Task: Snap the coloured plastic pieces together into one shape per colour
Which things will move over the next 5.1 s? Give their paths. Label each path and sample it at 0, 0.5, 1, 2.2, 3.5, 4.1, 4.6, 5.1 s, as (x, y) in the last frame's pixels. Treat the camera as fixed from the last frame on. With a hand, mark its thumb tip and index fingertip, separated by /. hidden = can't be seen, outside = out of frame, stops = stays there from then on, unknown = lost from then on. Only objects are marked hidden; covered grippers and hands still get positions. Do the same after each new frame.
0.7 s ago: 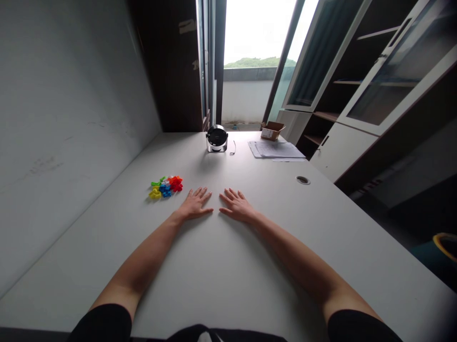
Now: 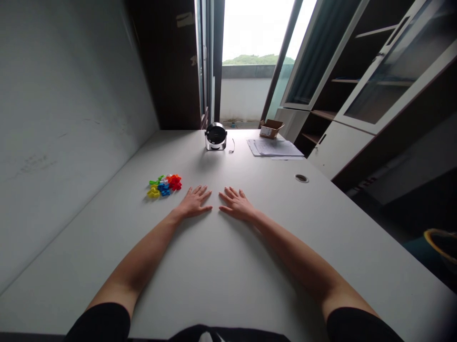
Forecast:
left hand: (212, 208)/(212, 192) (209, 209)/(211, 196) (207, 210)/(209, 199) (211, 208)/(211, 191) (198, 194)/(200, 189) (194, 193)/(197, 188) (197, 195)/(200, 192) (198, 196)/(200, 191)

